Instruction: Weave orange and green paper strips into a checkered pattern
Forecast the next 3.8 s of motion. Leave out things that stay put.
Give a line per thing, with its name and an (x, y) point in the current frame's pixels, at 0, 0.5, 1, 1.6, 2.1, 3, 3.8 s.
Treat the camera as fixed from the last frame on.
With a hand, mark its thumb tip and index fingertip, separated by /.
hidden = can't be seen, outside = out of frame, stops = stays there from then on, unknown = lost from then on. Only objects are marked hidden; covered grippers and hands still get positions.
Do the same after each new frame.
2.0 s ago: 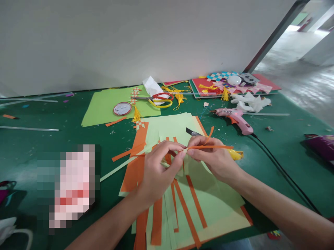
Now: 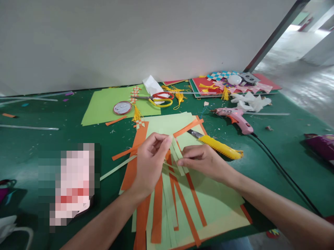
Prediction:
woven bunch of orange and green paper strips: (173, 140) (163, 134) (150, 128) (152, 129) (152, 129) (123, 117) (119, 117)
folded green paper strip: (169, 167) (169, 167) (169, 167) (162, 164) (162, 163) (154, 162) (141, 155)
left hand: (171, 138)/(172, 145) (161, 131)/(161, 140) (146, 122)/(146, 125) (149, 123)/(149, 128) (149, 124)/(150, 128) (121, 116)/(120, 115) (117, 115)/(115, 117)
right hand: (175, 163)/(191, 172) (175, 165)/(187, 174) (171, 172)/(172, 167) (172, 173)/(172, 167) (171, 172)/(173, 168) (165, 164)/(160, 155) (158, 142)/(153, 147)

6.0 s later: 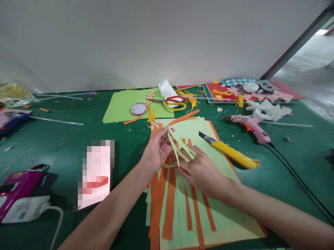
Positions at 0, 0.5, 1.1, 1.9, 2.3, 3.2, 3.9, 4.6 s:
woven bunch of orange and green paper strips: (171, 131) (172, 131) (176, 133) (177, 133) stops
folded green paper strip: (170, 165) (169, 170) (205, 190) (209, 137) (210, 137) (210, 139) stops
left hand: (166, 127)/(169, 129) (168, 128)/(170, 131) (175, 130)/(174, 136) (174, 129)/(175, 135) (175, 129)/(175, 136) (178, 132)/(176, 138) (178, 131)/(178, 137) (177, 130)/(177, 136)
right hand: (178, 164)/(181, 169) (176, 169)/(175, 173) (205, 189)/(204, 191) (208, 129)/(206, 131) (209, 128)/(208, 130) (207, 129)/(207, 133) (207, 129)/(205, 134) (209, 128)/(208, 133)

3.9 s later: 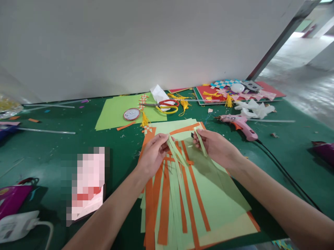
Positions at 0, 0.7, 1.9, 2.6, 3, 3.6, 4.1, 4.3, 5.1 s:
folded green paper strip: (201, 142) (203, 140) (203, 139) (201, 141) (201, 139) (200, 136) (199, 131) (196, 129) (195, 133)
left hand: (169, 135)/(169, 141) (168, 134)/(169, 140) (168, 134)/(169, 141) (169, 135)/(169, 141) (169, 134)/(170, 142) (171, 135)/(170, 143) (173, 139)/(174, 144) stops
right hand: (197, 131)/(196, 136) (199, 130)/(198, 135) (200, 128)/(198, 132) (197, 130)/(197, 134) (197, 130)/(191, 132) (195, 130)/(196, 138) (195, 132)/(195, 140) (192, 134)/(193, 144) (191, 136)/(192, 146)

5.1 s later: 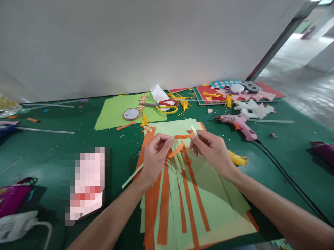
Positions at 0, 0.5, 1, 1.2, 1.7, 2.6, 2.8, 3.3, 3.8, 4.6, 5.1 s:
woven bunch of orange and green paper strips: (175, 141) (173, 140) (175, 142) (175, 142) (177, 143) (181, 145) (181, 145) (181, 145) (183, 146) (185, 148) (185, 150)
folded green paper strip: (195, 133) (195, 133) (187, 147) (188, 152) (183, 152) (187, 153) (187, 154) (185, 154) hidden hidden hidden
left hand: (173, 138)/(172, 144) (170, 137)/(170, 144) (174, 140)/(173, 146) (175, 140)/(174, 146) (177, 141)/(176, 146) (179, 144)/(179, 147) (178, 144)/(179, 148) (177, 144)/(179, 148) (179, 148)/(182, 150) (182, 150)/(184, 153) (179, 146)/(180, 161)
right hand: (191, 136)/(192, 145) (191, 137)/(194, 149) (186, 143)/(191, 153) (184, 145)/(190, 155) (185, 143)/(184, 150) (187, 146)/(185, 150) (187, 148)/(186, 151) (183, 148)/(184, 152) (183, 152)/(181, 151) (186, 151)/(189, 152) (192, 151)/(190, 152)

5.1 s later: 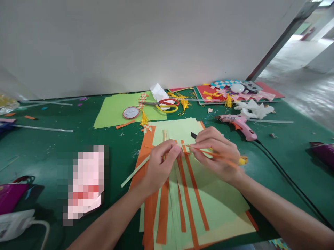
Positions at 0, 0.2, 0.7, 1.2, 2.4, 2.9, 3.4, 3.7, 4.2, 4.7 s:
woven bunch of orange and green paper strips: (185, 149) (186, 149) (182, 146) (185, 153) (172, 142) (152, 128) (155, 138) (153, 138) (156, 140) (179, 151)
folded orange paper strip: hidden hidden hidden hidden hidden (169, 149) (170, 142) (169, 143) (180, 138) (207, 127)
left hand: (179, 145)/(180, 160) (183, 146)/(181, 160) (180, 144)/(177, 156) (186, 152)/(178, 163) (170, 137)/(167, 150) (153, 126)/(151, 137) (155, 126)/(156, 140) (153, 126)/(155, 140) (157, 127)/(157, 141) (177, 143)/(165, 156)
right hand: (192, 150)/(190, 151) (192, 154)/(186, 159) (191, 151)/(179, 150) (190, 162)/(177, 142) (194, 136)/(186, 131) (177, 156)/(173, 151) (174, 153)/(172, 154) (172, 152)/(169, 152) (182, 140)/(180, 146) (207, 122)/(208, 128)

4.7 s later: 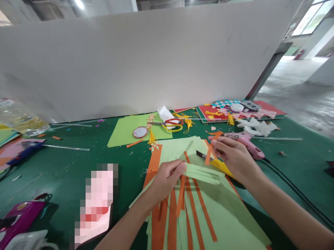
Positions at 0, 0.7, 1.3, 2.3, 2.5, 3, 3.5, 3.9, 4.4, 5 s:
woven bunch of orange and green paper strips: (186, 170) (194, 176) (195, 178) (195, 177) (194, 176) (191, 173) stops
folded orange paper strip: (211, 147) (200, 154) (196, 160) (197, 157) (198, 158) (208, 149) (209, 148) (210, 148) (207, 151) (206, 152)
left hand: (184, 162)/(173, 175) (193, 169)/(187, 183) (194, 170)/(181, 180) (194, 171)/(182, 180) (193, 169)/(181, 179) (189, 166)/(180, 177) stops
right hand: (211, 142)/(213, 147) (197, 159)/(196, 161) (190, 163)/(193, 171) (191, 163)/(201, 173) (191, 163)/(202, 173) (207, 145)/(211, 157) (209, 144)/(214, 156) (209, 145)/(213, 157) (207, 149)/(213, 162) (205, 150)/(213, 164)

